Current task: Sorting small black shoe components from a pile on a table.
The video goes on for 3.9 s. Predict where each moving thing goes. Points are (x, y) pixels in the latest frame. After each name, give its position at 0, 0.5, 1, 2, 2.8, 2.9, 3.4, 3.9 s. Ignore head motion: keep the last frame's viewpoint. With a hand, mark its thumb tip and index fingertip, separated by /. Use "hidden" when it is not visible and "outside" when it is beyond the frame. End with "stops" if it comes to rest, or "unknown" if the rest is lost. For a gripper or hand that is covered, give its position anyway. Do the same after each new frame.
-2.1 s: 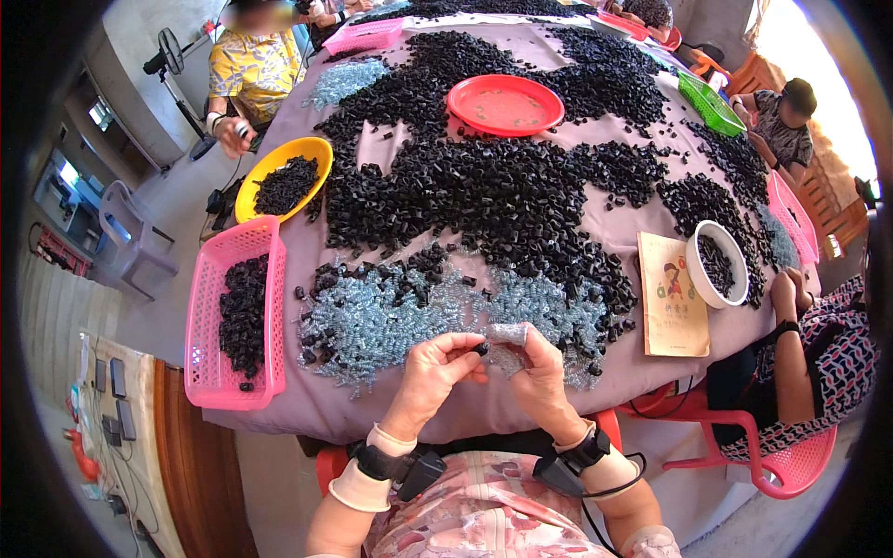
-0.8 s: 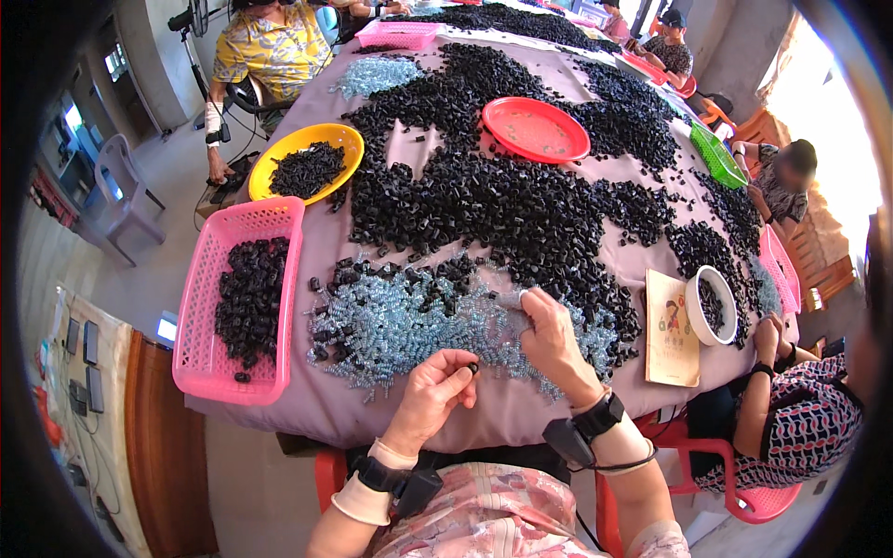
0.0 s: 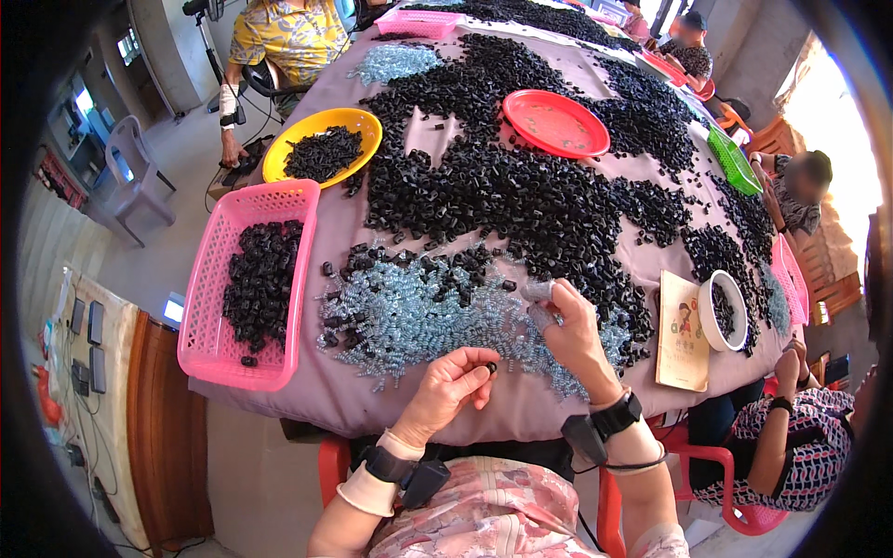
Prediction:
right hand: (545, 315)/(536, 300) (517, 372)/(516, 344) (506, 376)/(510, 353) (503, 381)/(511, 353) (501, 382)/(509, 355) stops

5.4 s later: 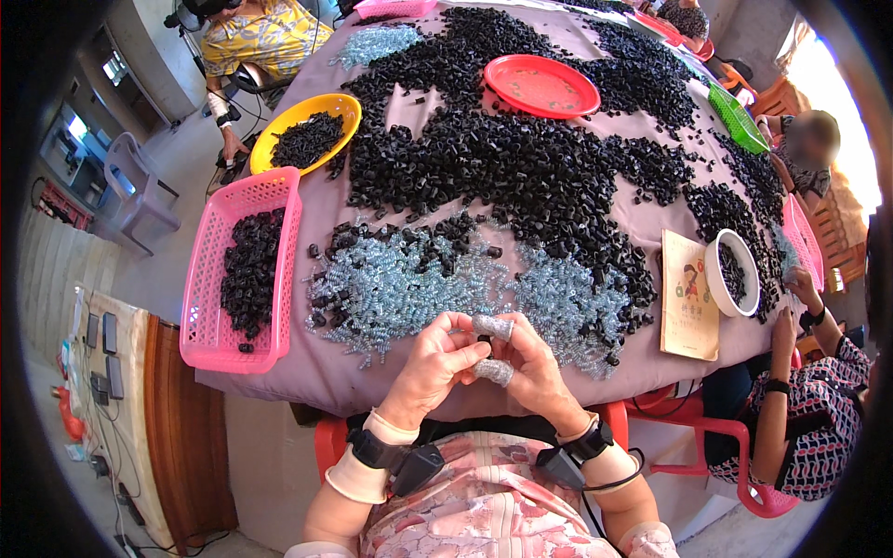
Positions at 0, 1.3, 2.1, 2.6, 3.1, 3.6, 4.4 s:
left hand: (483, 342)/(475, 326) (478, 351)/(469, 341) (364, 298)/(353, 295) (412, 310)/(408, 312) (504, 344)/(492, 335) (487, 332)/(486, 325) (492, 259)/(488, 248)
right hand: (476, 367)/(482, 333) (478, 367)/(473, 347) (478, 368)/(479, 330) (515, 331)/(508, 315) (528, 327)/(522, 309) (507, 344)/(507, 332) (506, 344)/(500, 323)

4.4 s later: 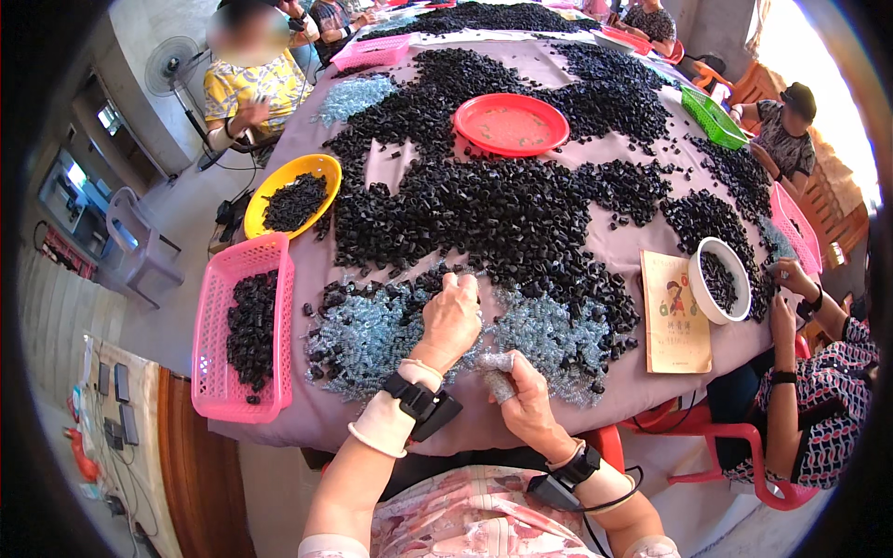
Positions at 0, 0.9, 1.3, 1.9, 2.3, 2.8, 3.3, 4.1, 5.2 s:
small black plastic cap: hidden (482, 364) (483, 373) (478, 370) (476, 373) (479, 374) (479, 379) (459, 385) (443, 368)
left hand: (475, 304)/(471, 293) (487, 373)/(490, 357) (487, 380)/(488, 365) (481, 379)/(483, 364) (474, 377)/(477, 364) (474, 376)/(482, 368) (473, 380)/(478, 375) (460, 376)/(466, 375) (434, 368)/(447, 358)
right hand: (492, 384)/(484, 366) (503, 377)/(500, 357) (498, 382)/(497, 366) (491, 383)/(486, 366) (489, 383)/(481, 367) (488, 387)/(487, 371) (491, 388)/(490, 374) (477, 394)/(469, 377) (461, 302)/(447, 292)

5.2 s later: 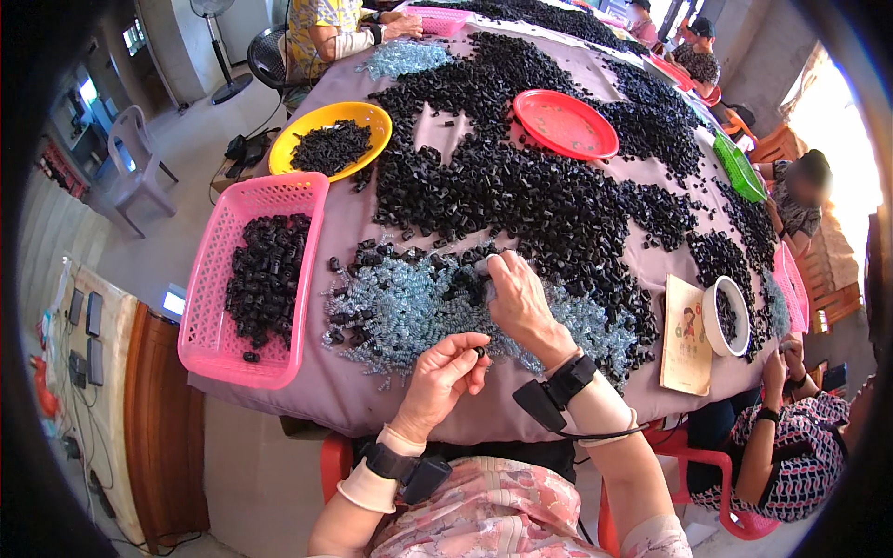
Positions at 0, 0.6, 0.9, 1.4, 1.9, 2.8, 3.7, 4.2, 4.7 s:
small black plastic cap: (480, 350) (487, 360) (504, 357) (504, 358) (501, 362) (480, 344) (481, 354) stops
small black plastic piece: hidden (514, 300) (520, 324) (508, 337) (516, 348) hidden (511, 359) stops
left hand: (471, 350)/(486, 340) (478, 357)/(490, 349) (495, 354)/(503, 329) (496, 357)/(503, 328) (492, 356)/(499, 351) (473, 337)/(481, 332) (469, 349)/(479, 343) stops
right hand: (500, 286)/(490, 272) (525, 313)/(519, 286) (529, 332)/(526, 311) (518, 344)/(512, 327) (521, 360)/(526, 334) (518, 352)/(516, 335) (507, 299)/(498, 283) (517, 292)/(507, 277) (528, 303)/(521, 285)

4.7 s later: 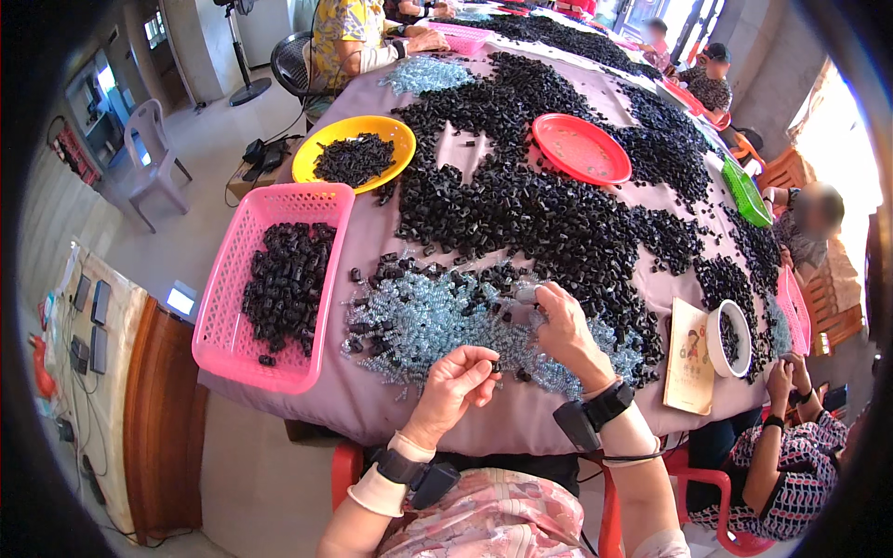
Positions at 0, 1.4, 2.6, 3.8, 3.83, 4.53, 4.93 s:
small black plastic cap: (495, 365) (496, 366) (496, 364) (524, 375) (524, 375) (523, 376) (517, 376)
left hand: (484, 362)/(495, 356) (484, 361)/(494, 356) (488, 362)/(498, 357) (517, 371)/(526, 361) (517, 371)/(526, 361) (518, 378)/(526, 364) (515, 380)/(509, 355)
right hand: (540, 321)/(535, 304) (519, 313)/(516, 302) (535, 374)/(532, 356) (528, 394)/(537, 372) (528, 395)/(538, 373) (522, 397)/(530, 374) (511, 402)/(509, 364)

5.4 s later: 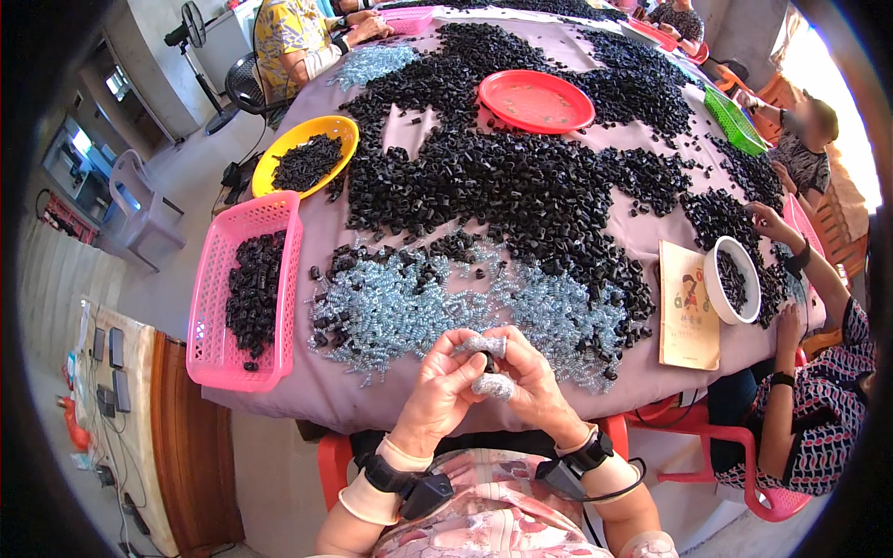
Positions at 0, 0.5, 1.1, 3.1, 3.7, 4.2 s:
left hand: (478, 358)/(473, 336) (475, 364)/(470, 343) (371, 324)/(371, 318) (433, 347)/(442, 332) (462, 360)/(465, 349) (463, 336)/(458, 339)
right hand: (475, 383)/(478, 352) (475, 378)/(474, 358) (501, 355)/(499, 334) (476, 373)/(465, 354) (484, 361)/(480, 344) (486, 348)/(484, 323)

